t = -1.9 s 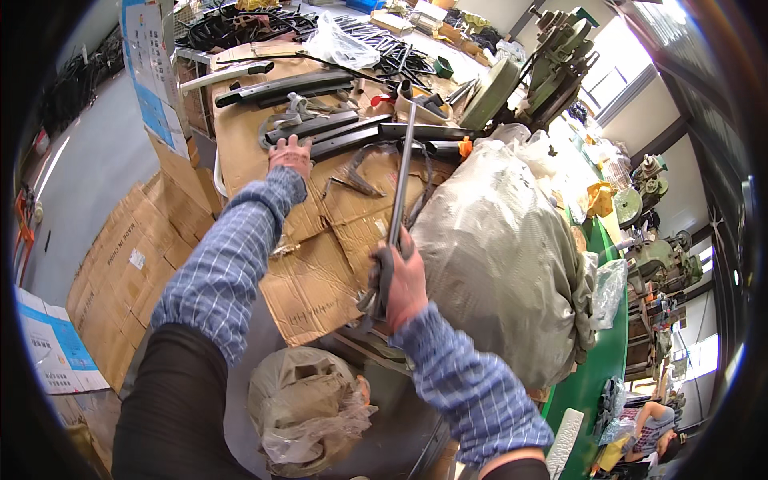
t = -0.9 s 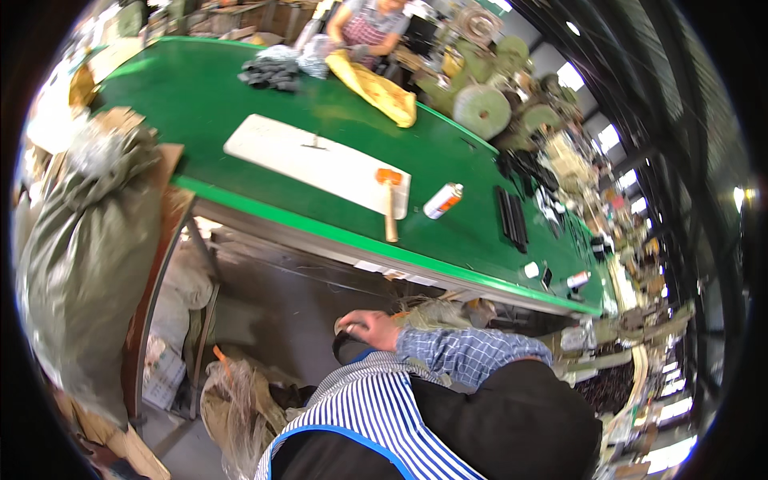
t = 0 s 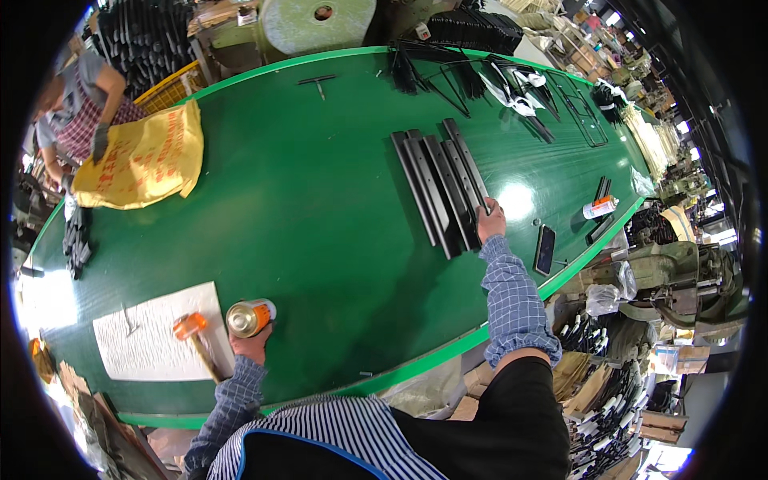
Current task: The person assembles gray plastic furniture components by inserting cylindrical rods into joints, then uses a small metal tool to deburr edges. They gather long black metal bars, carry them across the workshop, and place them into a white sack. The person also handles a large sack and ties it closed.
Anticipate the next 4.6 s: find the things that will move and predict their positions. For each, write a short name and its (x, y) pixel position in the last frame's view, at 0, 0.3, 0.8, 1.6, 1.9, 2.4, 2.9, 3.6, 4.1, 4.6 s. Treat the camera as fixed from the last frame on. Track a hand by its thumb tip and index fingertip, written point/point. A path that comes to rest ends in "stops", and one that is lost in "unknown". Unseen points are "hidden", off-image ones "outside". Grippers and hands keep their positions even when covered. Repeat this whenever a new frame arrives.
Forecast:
orange and white spray can: (251, 317) (215, 255) (219, 242) (219, 242) (219, 242) (219, 242) (219, 242) hidden hidden hidden
bundle of black metal bars: (442, 187) (440, 191) (402, 200) (322, 226) (315, 229) (320, 230) (300, 287) outside outside outside
left hand: (269, 326)/(243, 309) (225, 270)/(209, 261) (346, 262)/(322, 236) (306, 249)/(285, 242) (309, 248)/(293, 245) (333, 262)/(325, 253) (353, 361)/(276, 280) outside outside outside
right hand: (478, 206)/(485, 201) (477, 181)/(486, 177) (429, 193)/(452, 182) (360, 230)/(363, 230) (345, 227)/(352, 205) (352, 248)/(346, 251) (356, 289)/(354, 270) outside outside outside

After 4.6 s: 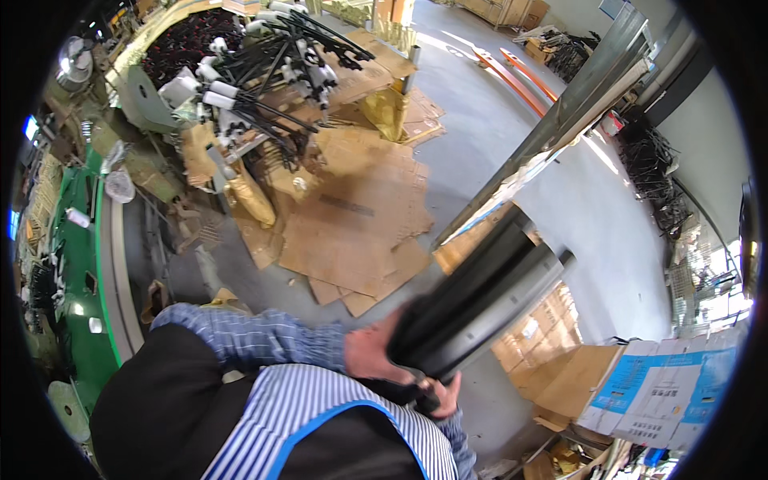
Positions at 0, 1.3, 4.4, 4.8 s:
bundle of black metal bars: (462, 312) (528, 51) (669, 456) hidden
left hand: (409, 384)/(423, 301) (521, 58)/(513, 50) (675, 447)/(669, 456) unknown
right hand: (419, 380)/(429, 356) (528, 62)/(531, 60) (673, 447)/(667, 453) unknown

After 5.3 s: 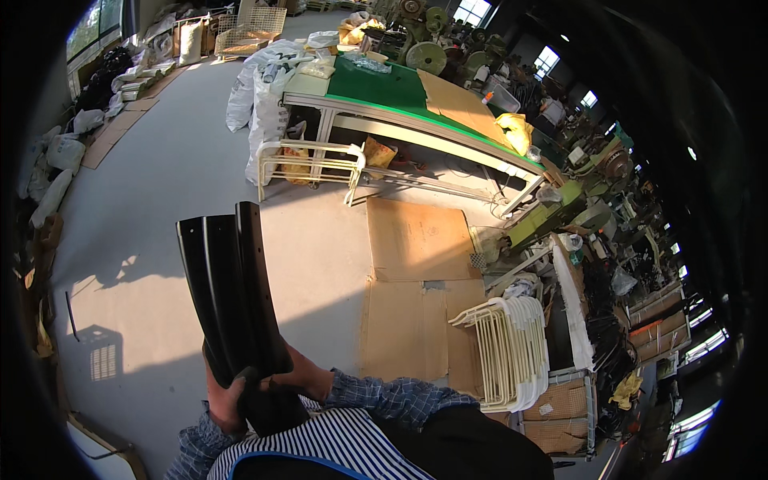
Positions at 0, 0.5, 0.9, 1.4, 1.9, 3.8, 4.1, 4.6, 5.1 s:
bundle of black metal bars: (238, 318) (157, 124) (190, 61) (173, 49) (161, 42) (110, 105) (125, 101) (129, 106) (126, 100)
left hand: (244, 379)/(220, 334) (158, 140)/(147, 136) (184, 68)/(179, 67) (173, 48)/(166, 51) (160, 41)/(156, 44) (112, 108)/(112, 113) (127, 99)/(125, 107) (125, 107)/(125, 109) (116, 120)/(116, 122)
right hand: (264, 380)/(257, 329) (163, 144)/(166, 138) (188, 77)/(189, 79) (176, 57)/(176, 58) (162, 43)/(162, 46) (112, 103)/(113, 108) (127, 98)/(128, 101) (135, 106)/(137, 106) (115, 112)/(118, 114)

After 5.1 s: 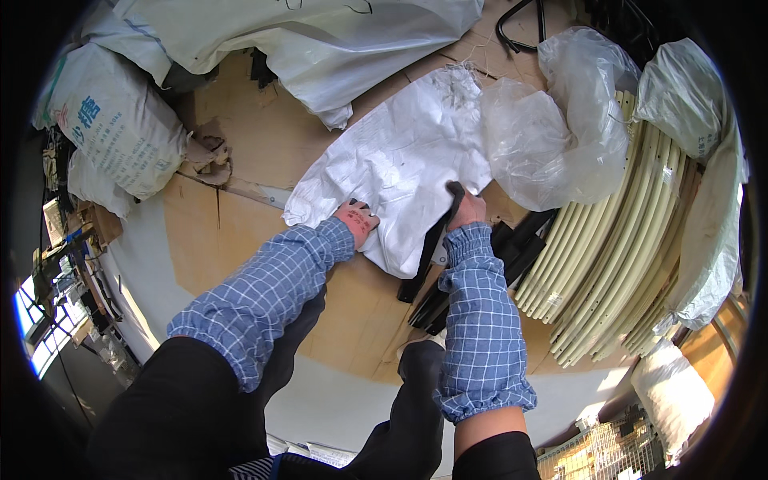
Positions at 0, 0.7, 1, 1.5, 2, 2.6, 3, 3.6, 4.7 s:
bundle of black metal bars: (510, 252) (510, 252) (510, 252) (510, 252) (510, 252) (510, 252) (486, 275) (475, 256) hidden
white woven sack with red writing: (396, 168) (278, 386) (428, 296) (451, 204) (440, 268) (409, 289) (410, 267) (387, 268) (346, 378)
left hand: (369, 227)/(374, 217) (310, 320)/(320, 307) (358, 412)/(379, 362) (390, 249)/(396, 239) (380, 334)/(382, 291) (354, 295)/(354, 267) (351, 254)/(340, 228) (317, 260)/(311, 234) (330, 327)/(332, 277)
right hand: (444, 181)/(456, 184) (344, 382)/(356, 329) (390, 376)/(402, 328) (450, 300)/(468, 302) (439, 309)/(438, 300) (471, 280)/(490, 286) (442, 288)/(473, 288) (433, 247)/(458, 266) outside/(451, 400)

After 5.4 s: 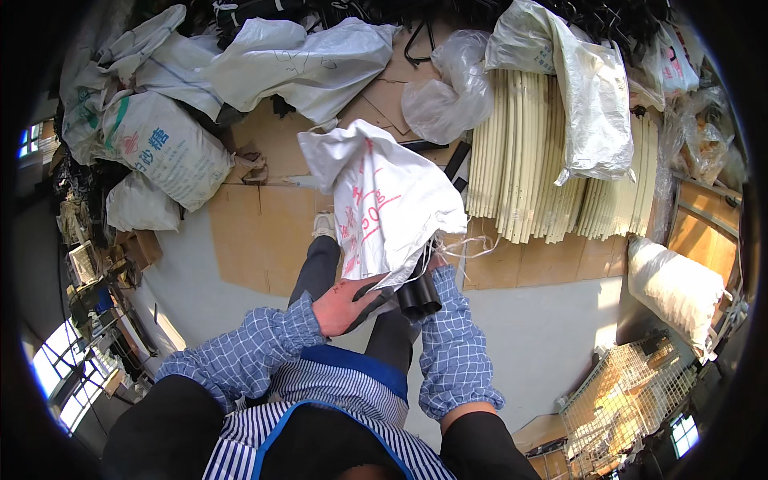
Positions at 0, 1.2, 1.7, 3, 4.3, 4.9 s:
bundle of black metal bars: (418, 292) hidden (442, 179) (349, 228) (402, 174) (353, 183)
white woven sack with red writing: (384, 202) (312, 199) (327, 181) (366, 185) (311, 187) (339, 182)
left hand: (371, 291)/(376, 272) (247, 207)/(246, 191) (276, 207)/(274, 193) (321, 246)/(321, 228) (267, 209)/(265, 202) (311, 209)/(310, 204)
right hand: (402, 226)/(394, 218) (387, 248)/(380, 237) (434, 192)/(455, 190) (348, 218)/(349, 199) (401, 205)/(427, 185) (389, 262)/(390, 229)

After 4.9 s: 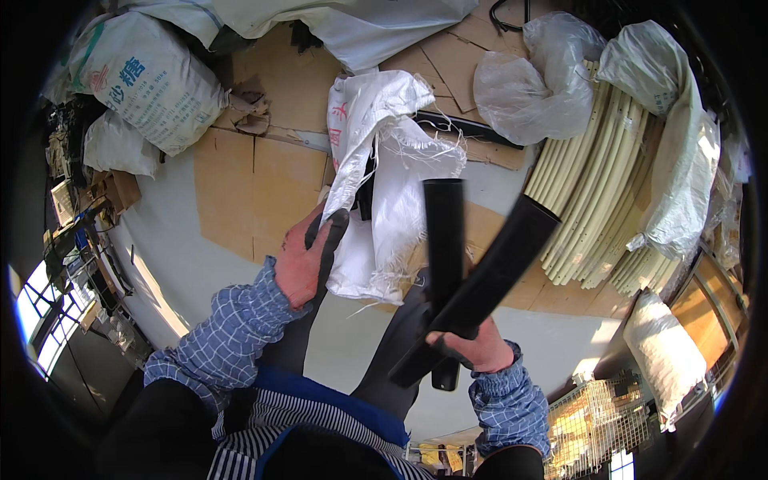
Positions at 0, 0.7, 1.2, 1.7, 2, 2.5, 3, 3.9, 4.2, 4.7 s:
bundle of black metal bars: (466, 292) (346, 177) (329, 200) (371, 283) (117, 316) hidden hidden hidden hidden hidden
white woven sack with red writing: (378, 180) (330, 199) (348, 197) (364, 246) (224, 262) (86, 174) hidden (154, 24) (261, 10) hidden
left hand: (327, 220)/(325, 204) (255, 222)/(268, 213) (286, 235)/(295, 226) (263, 374)/(276, 339) (96, 311)/(125, 296) unknown
right hand: (432, 324)/(442, 271) (468, 158)/(461, 149) (448, 181)/(466, 161) (332, 243)/(343, 217) (207, 387)/(200, 307) (44, 291)/(40, 262) unknown

